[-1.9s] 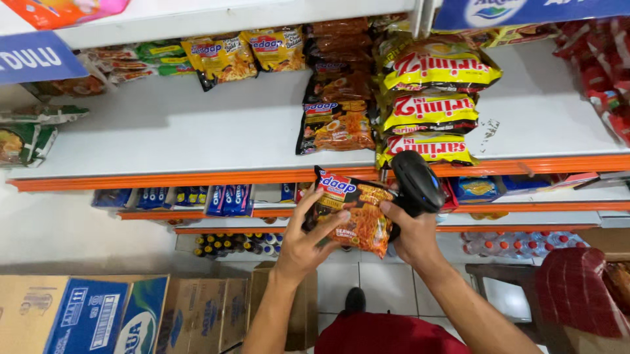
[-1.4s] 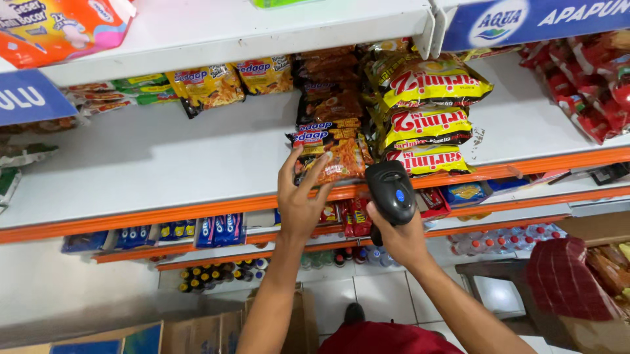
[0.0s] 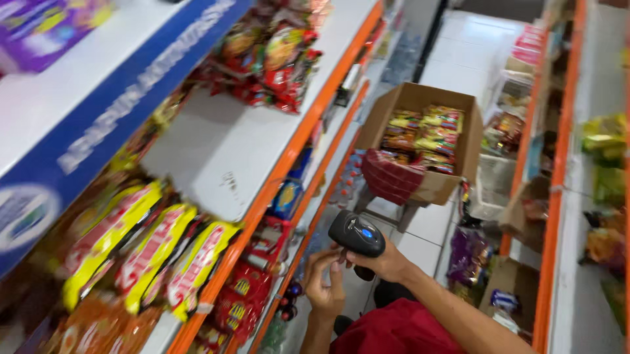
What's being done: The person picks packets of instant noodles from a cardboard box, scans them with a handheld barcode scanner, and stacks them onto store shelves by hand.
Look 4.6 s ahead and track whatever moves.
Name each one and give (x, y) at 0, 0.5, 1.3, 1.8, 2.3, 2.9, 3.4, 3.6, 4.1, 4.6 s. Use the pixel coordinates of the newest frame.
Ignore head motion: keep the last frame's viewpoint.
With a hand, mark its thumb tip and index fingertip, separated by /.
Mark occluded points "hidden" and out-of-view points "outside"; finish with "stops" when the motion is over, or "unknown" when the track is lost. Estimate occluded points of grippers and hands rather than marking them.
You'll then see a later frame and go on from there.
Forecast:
black handheld barcode scanner: (356, 234) (450, 173) (459, 122) (459, 114) (461, 117) (462, 117) (455, 115) (457, 117) (447, 126) (379, 181)
black and orange Sedaap noodle packet: (398, 141) (398, 141) (398, 141) (398, 141) (398, 141) (386, 130) (423, 127) (418, 128) (393, 144) (318, 212)
left hand: (335, 261)/(337, 255) (404, 174)/(406, 172) (434, 129)/(429, 117) (421, 125)/(411, 125) (390, 131)/(388, 137) (389, 131)/(384, 137) (408, 128)/(425, 129) (405, 123)/(432, 128) (391, 157)/(383, 146) (332, 229)/(320, 216)
right hand: (348, 258)/(340, 239) (437, 183)/(435, 174) (453, 124)/(450, 123) (453, 115)/(445, 119) (455, 118)/(447, 121) (456, 119)/(447, 121) (442, 124)/(443, 118) (440, 131)/(444, 123) (433, 145)/(435, 129) (365, 219)/(355, 197)

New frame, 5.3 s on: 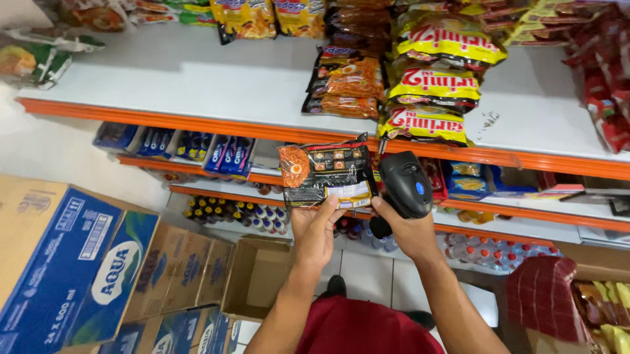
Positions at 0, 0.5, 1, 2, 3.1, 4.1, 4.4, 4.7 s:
black handheld barcode scanner: (406, 185) (349, 205) (341, 198) (345, 190) (358, 144) (438, 229) (487, 280) (569, 349)
black and orange Sedaap noodle packet: (327, 175) (284, 152) (282, 147) (274, 138) (338, 91) (354, 82) stops
left hand: (334, 198)/(327, 182) (295, 170)/(287, 157) (290, 165)/(278, 152) (285, 156)/(269, 141) (328, 119)/(341, 100) (384, 207)/(386, 206) (434, 257)/(435, 259) (519, 292)/(520, 293)
right hand: (372, 205)/(382, 191) (335, 224)/(338, 216) (324, 216)/(329, 210) (325, 208)/(328, 204) (338, 154)/(353, 135) (412, 235)/(414, 219) (466, 274)/(464, 266) (546, 335)/(547, 332)

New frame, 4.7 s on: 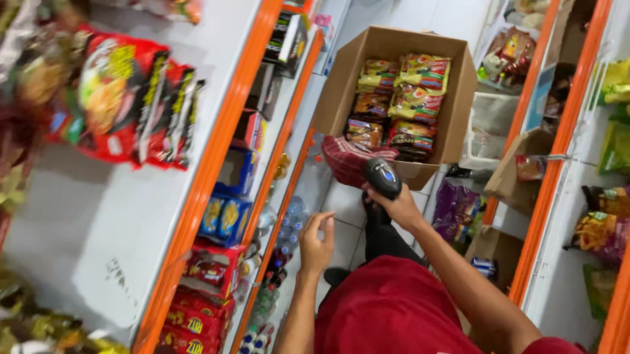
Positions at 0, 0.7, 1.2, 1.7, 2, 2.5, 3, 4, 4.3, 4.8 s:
black handheld barcode scanner: (382, 178) (430, 104) (435, 103) (430, 108) (422, 105) (393, 145) (371, 197) (339, 243) (333, 221) (299, 136)
red Indomie Hype Abis noodle packet: (411, 139) (411, 139) (395, 125) (387, 122) (378, 134) (334, 175) (312, 225) (254, 202) (250, 196) (248, 173)
left hand: (330, 220)/(332, 215) (369, 119)/(363, 115) (397, 115)/(384, 122) (389, 111)/(372, 110) (367, 135)/(371, 112) (320, 191)/(300, 173) (306, 263)/(297, 246) (260, 247)/(237, 234) (259, 237)/(239, 228) (294, 211)/(268, 208)
right hand: (370, 194)/(368, 188) (422, 109)/(416, 106) (428, 109)/(421, 105) (421, 114)/(413, 116) (416, 109)/(406, 117) (370, 168)/(375, 150) (352, 228)/(355, 208) (346, 270)/(331, 244) (343, 249)/(328, 227) (301, 208)/(274, 156)

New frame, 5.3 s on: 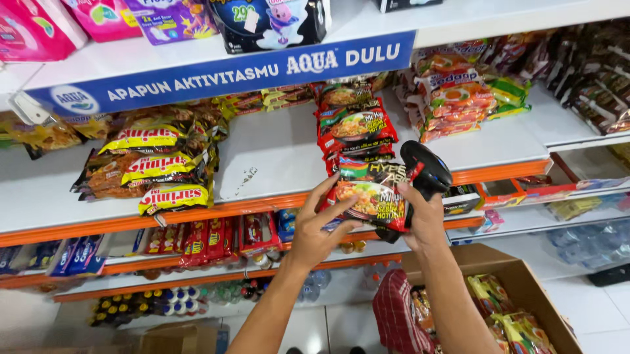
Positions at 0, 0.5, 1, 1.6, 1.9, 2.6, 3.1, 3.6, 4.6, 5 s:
black handheld barcode scanner: (425, 168) (412, 124) (372, 128) (387, 138) (419, 261) (482, 325) (434, 305) (522, 325) (355, 287) (285, 288)
red Indomie Hype Abis noodle packet: (370, 194) (355, 123) (342, 125) (347, 135) (367, 145) stops
black Indomie Hype Abis noodle packet: hidden hidden hidden hidden hidden hidden hidden (467, 317) (306, 295) (246, 309)
left hand: (361, 225)/(357, 193) (354, 144)/(331, 116) (338, 129)/(331, 114) (335, 137)/(329, 119) (394, 258)/(395, 254) (428, 346)/(432, 329) (430, 338)/(436, 327) (434, 321)/(429, 297) (289, 307)/(271, 279) (228, 336)/(246, 297)
right hand: (400, 189)/(406, 169) (385, 135)/(394, 128) (373, 138)/(386, 118) (385, 156)/(399, 114) (402, 266)/(409, 255) (469, 336)/(472, 336) (423, 321)/(438, 314) (491, 325)/(505, 314) (337, 305)/(348, 285) (272, 306)/(274, 297)

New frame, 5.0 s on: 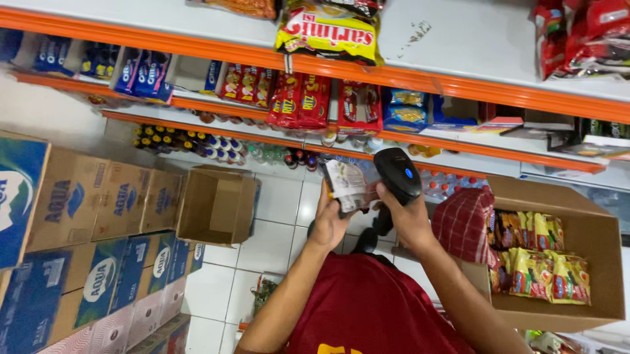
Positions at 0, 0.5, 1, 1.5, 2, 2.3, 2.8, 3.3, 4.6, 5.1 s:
black handheld barcode scanner: (398, 175) (385, 164) (365, 155) (345, 150) (350, 140) (315, 175) (263, 167) (266, 126) (290, 118) (292, 122)
black Indomie Hype Abis noodle packet: (348, 184) (326, 171) (309, 164) (288, 166) (280, 161) (247, 139) (199, 116) (193, 110) (217, 121) (210, 127)
left hand: (337, 207)/(343, 170) (286, 185)/(312, 167) (289, 173)/(299, 163) (268, 180)/(276, 162) (264, 178)/(265, 155) (238, 165)/(230, 138) (202, 146)/(188, 120) (200, 165)/(173, 128) (162, 121)/(185, 120) (158, 124)/(175, 125)
right hand: (380, 189)/(378, 180) (359, 186)/(368, 166) (337, 175)/(348, 160) (323, 174)/(331, 156) (328, 162)/(332, 143) (306, 192)/(310, 186) (246, 191)/(253, 184) (225, 157)/(248, 123) (259, 136)/(274, 123) (257, 141)/(275, 126)

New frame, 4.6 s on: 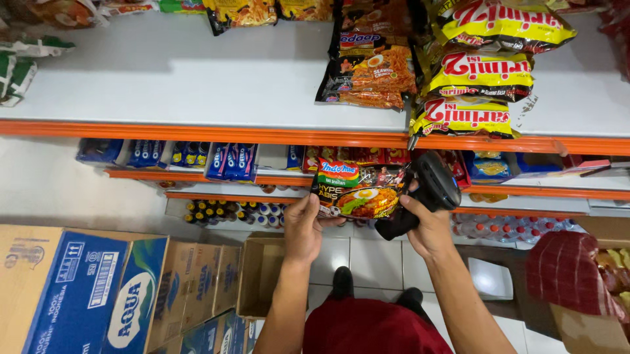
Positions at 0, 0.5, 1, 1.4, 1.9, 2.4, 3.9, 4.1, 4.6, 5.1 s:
black handheld barcode scanner: (433, 182) (434, 185) (456, 195) (560, 250) outside outside outside outside outside outside
black Indomie Hype Abis noodle packet: (360, 191) (353, 197) (374, 200) (470, 229) (563, 282) (625, 287) outside outside outside outside
left hand: (312, 197)/(329, 193) (307, 200)/(320, 198) (332, 201)/(347, 197) (444, 235)/(444, 209) (546, 247)/(552, 260) (600, 243)/(611, 262) outside outside outside outside
right hand: (400, 200)/(414, 187) (398, 205)/(413, 190) (420, 210)/(436, 200) (515, 249)/(531, 243) (605, 294)/(623, 287) outside outside outside outside outside

